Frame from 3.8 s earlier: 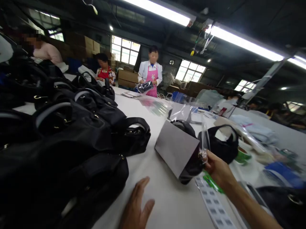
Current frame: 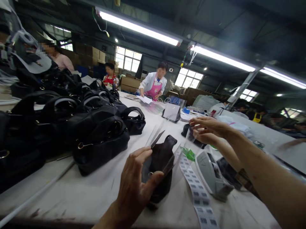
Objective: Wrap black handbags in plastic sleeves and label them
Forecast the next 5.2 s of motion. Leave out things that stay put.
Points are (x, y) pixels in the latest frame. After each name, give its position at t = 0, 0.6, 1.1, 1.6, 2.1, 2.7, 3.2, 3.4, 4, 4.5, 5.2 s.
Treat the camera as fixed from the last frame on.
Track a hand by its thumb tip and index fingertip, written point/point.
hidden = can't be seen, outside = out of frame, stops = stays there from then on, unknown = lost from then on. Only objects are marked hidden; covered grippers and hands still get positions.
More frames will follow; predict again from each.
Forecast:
black handbag in clear plastic sleeve with white paper: (162, 167) (164, 169) (156, 167) (153, 166) (150, 162) (149, 159) (144, 160) (141, 158) (136, 157) (134, 158) (131, 160)
left hand: (161, 175)/(153, 153) (155, 160)/(156, 165) (139, 154)/(142, 153) (134, 156)/(138, 158) (115, 141)/(117, 144) (112, 124)/(114, 129) (119, 130)/(119, 133) (118, 125)/(120, 128) (119, 119)/(120, 124) stops
right hand: (193, 122)/(194, 120) (185, 122)/(183, 118) (184, 126)/(180, 115) (175, 117)/(172, 111) (183, 114)/(182, 115) (196, 131)/(197, 132) (196, 125)/(198, 122) (170, 119)/(168, 117) (155, 138)/(163, 139) (152, 139)/(156, 139) (156, 158)/(158, 159)

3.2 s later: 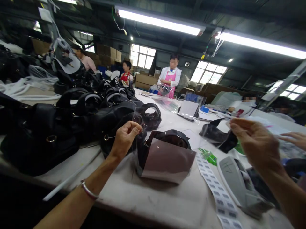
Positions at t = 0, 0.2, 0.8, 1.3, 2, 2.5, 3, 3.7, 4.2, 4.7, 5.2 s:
black handbag in clear plastic sleeve with white paper: (165, 157) (165, 156) (158, 154) (156, 154) (154, 156) (156, 155) (156, 155) (158, 155) (154, 153) (162, 155) (166, 161)
left hand: (141, 125)/(140, 128) (140, 120)/(142, 124) (141, 114)/(142, 119) (139, 114)/(140, 119) (140, 114)/(141, 119) (137, 114)/(139, 119) (136, 114)/(138, 120) (137, 113)/(139, 119) (138, 113)/(139, 118) (136, 112)/(136, 115) (132, 109)/(131, 113)
right hand: (228, 124)/(229, 120) (196, 116)/(193, 114) (177, 136)/(185, 137) (175, 137)/(178, 136) (177, 156)/(180, 158) (165, 130)/(168, 132) (168, 133)/(167, 135) (167, 130)/(168, 133) unknown

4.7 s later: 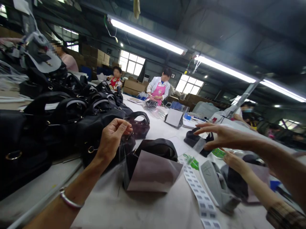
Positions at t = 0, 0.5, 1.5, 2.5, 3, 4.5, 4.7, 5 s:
black handbag in clear plastic sleeve with white paper: (153, 166) (157, 171) (159, 166) (158, 164) (167, 145) (159, 169) (158, 172) (163, 177)
left hand: (129, 122)/(128, 126) (125, 120)/(123, 123) (131, 131)/(130, 134) (133, 136)/(129, 137) (150, 130)/(145, 133) unknown
right hand: (204, 146)/(195, 134) (204, 141)/(203, 138) (199, 145)/(196, 143) (192, 147)/(191, 148) (197, 137)/(197, 140) (159, 146)/(159, 153) (161, 148)/(159, 151) (180, 154)/(177, 156)

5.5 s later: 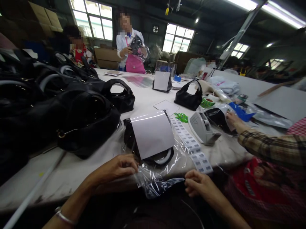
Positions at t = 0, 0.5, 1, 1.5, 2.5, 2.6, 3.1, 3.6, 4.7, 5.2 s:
black handbag in clear plastic sleeve with white paper: (151, 139) (150, 141) (149, 139) (148, 141) (150, 142) (150, 142) (150, 143) (147, 141) (154, 133) (155, 131)
left hand: (135, 172)/(139, 172) (133, 176)/(133, 176) (128, 180)/(132, 175) (129, 181)/(131, 178) (129, 184)/(130, 179) (130, 183)/(130, 179) (133, 186)/(131, 181) (138, 189)/(129, 187) (151, 132)/(151, 118) (151, 131)/(152, 117)
right hand: (185, 180)/(187, 181) (181, 166)/(179, 161) (180, 175)/(184, 172) (169, 162)/(169, 157) (160, 157)/(165, 167) (161, 158)/(165, 166) (195, 150)/(193, 148) (138, 138)/(136, 123) (181, 114)/(180, 113) (175, 119)/(177, 116)

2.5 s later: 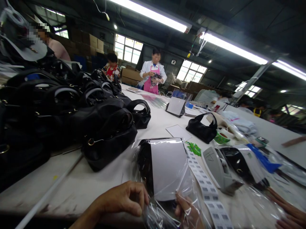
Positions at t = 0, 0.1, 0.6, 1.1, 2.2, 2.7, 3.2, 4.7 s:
black handbag in clear plastic sleeve with white paper: (165, 170) (165, 171) (167, 172) (163, 169) (170, 160) (172, 159) (168, 162) (167, 166)
small green sticker label: hidden hidden hidden hidden hidden hidden (195, 148) outside
left hand: (143, 220)/(142, 214) (144, 219)/(142, 214) (146, 224)/(143, 217) outside/(139, 224) (166, 158)/(169, 143) stops
right hand: (172, 192)/(176, 208) (174, 194)/(177, 208) (218, 197)/(215, 193) (152, 162)/(154, 145) (195, 145)/(194, 143) (188, 148)/(189, 145) (195, 147)/(197, 149) outside

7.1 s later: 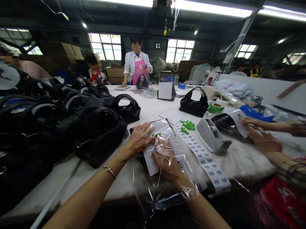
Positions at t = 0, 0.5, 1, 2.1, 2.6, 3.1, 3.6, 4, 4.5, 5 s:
left hand: (155, 137)/(154, 127) (156, 138)/(155, 128) (154, 139)/(157, 133) (155, 140)/(157, 136) (155, 140)/(157, 136) (127, 149)/(121, 140) (128, 175)/(125, 161) (127, 185)/(126, 165) (127, 171)/(131, 172) (129, 197)/(140, 195)
right hand: (154, 153)/(152, 138) (153, 149)/(153, 138) (155, 149)/(155, 135) (201, 184)/(210, 170) (160, 149)/(157, 135) (145, 154)/(150, 135) (146, 163)/(149, 135) stops

